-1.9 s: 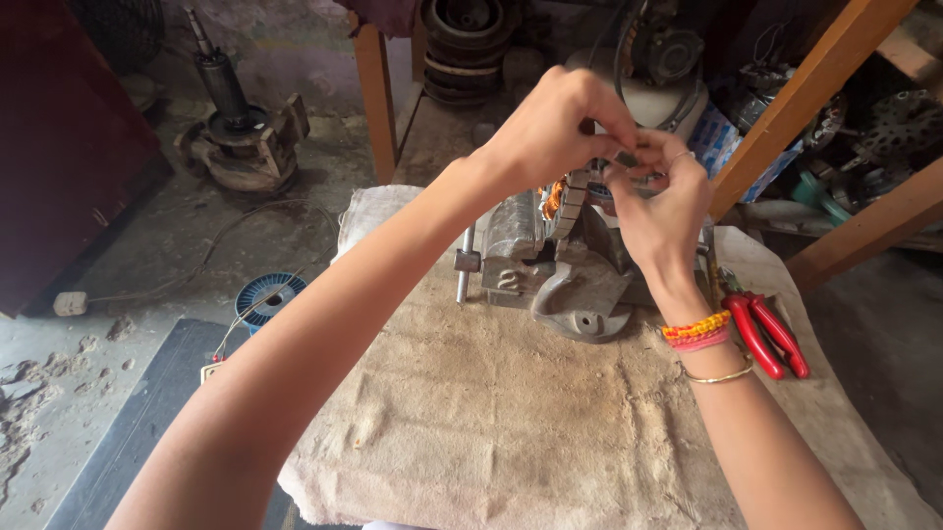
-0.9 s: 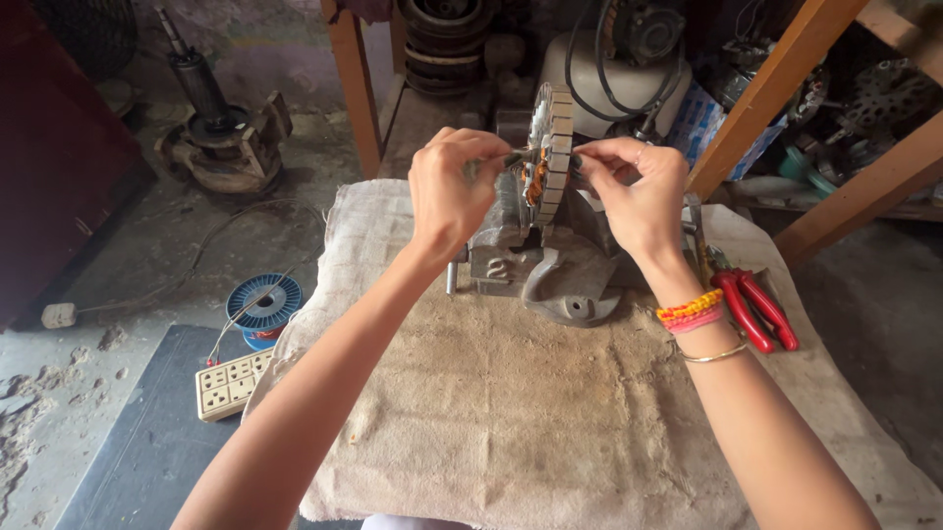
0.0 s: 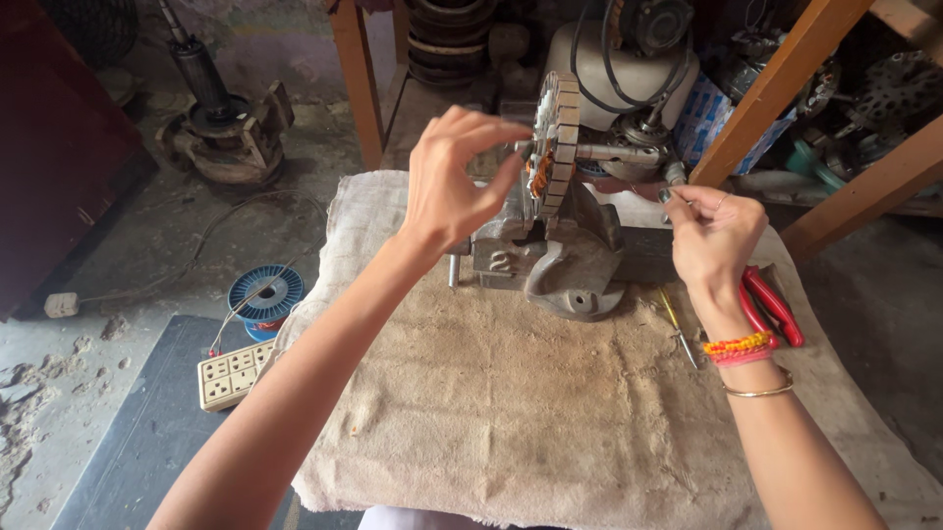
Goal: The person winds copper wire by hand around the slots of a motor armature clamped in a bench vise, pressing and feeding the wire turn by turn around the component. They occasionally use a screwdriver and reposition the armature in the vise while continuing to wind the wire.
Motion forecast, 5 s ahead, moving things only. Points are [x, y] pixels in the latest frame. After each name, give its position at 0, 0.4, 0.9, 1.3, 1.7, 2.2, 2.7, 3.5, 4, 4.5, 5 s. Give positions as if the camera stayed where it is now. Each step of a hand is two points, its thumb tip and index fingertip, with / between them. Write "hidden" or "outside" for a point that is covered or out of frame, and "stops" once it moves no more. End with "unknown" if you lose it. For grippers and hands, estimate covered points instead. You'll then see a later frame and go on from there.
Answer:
thin copper wire: [611, 180] [673, 150] [638, 137] [601, 120] [573, 117] [566, 124] [546, 133] [581, 158] [658, 136] [639, 128] [578, 121]
left hand: [520, 151]/[528, 128] [599, 164]/[630, 139] [617, 133]/[641, 122] [580, 118]/[605, 95] [552, 110]/[567, 90] [528, 126]/[542, 105] [496, 131]/[507, 112] [517, 166]/[524, 150] [600, 143]/[595, 147] [614, 126]/[641, 119] [548, 113]/[560, 91]
right hand: [671, 194]/[669, 189] [713, 159]/[713, 154] [588, 168]/[636, 106] [601, 148]/[616, 136] [595, 130]/[593, 126] [594, 136]/[592, 129] [593, 150]/[590, 145] [660, 177]/[642, 162] [699, 153]/[679, 141] [583, 149]/[620, 93] [601, 144]/[597, 139]

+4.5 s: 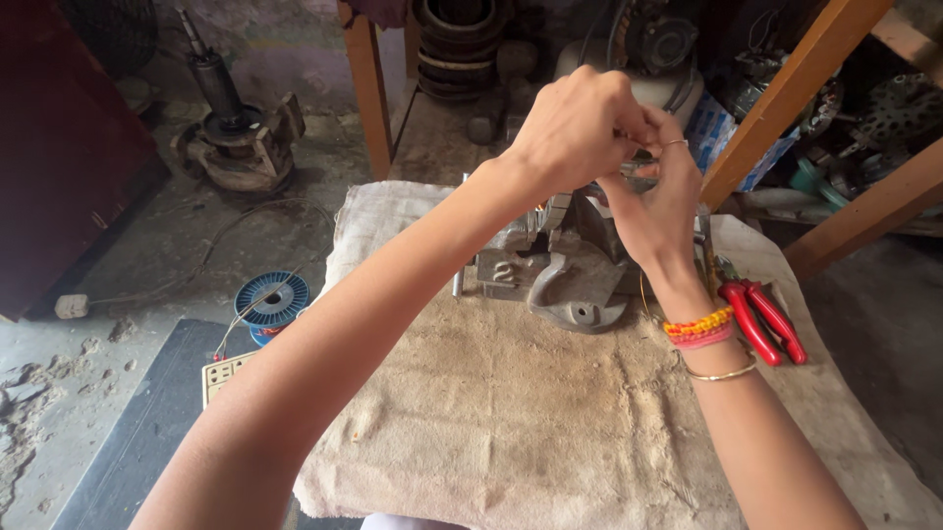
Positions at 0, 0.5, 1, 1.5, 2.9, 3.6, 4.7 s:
thin copper wire: [642, 144] [583, 136] [551, 158] [567, 174] [626, 149] [619, 147] [537, 150]
left hand: [619, 142]/[645, 135] [553, 128]/[565, 107] [495, 157]/[508, 142] [498, 182]/[506, 168] [611, 146]/[623, 141] [609, 149]/[629, 139] [492, 155]/[495, 151]
right hand: [587, 163]/[625, 110] [606, 159]/[602, 154] [601, 160]/[597, 153] [626, 175]/[622, 167] [621, 180]/[716, 115] [598, 165]/[672, 122] [598, 159]/[595, 150]

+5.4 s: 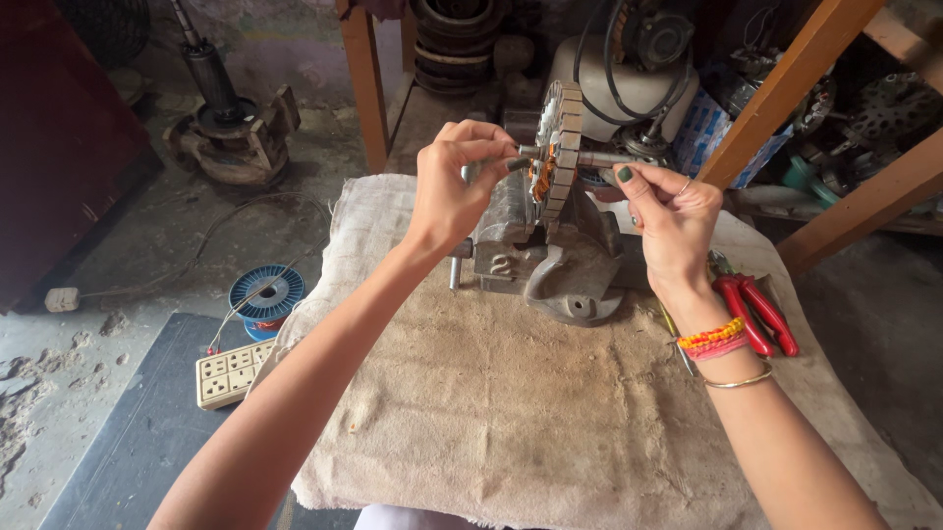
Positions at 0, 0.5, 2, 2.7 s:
thin copper wire: [572, 165] [620, 178] [587, 129] [527, 163]
left hand: [509, 168]/[517, 154] [510, 142]/[514, 128] [569, 125]/[581, 110] [498, 163]/[506, 152]
right hand: [622, 176]/[622, 167] [684, 192]/[687, 186] [603, 152]/[624, 142] [571, 200]/[572, 206]

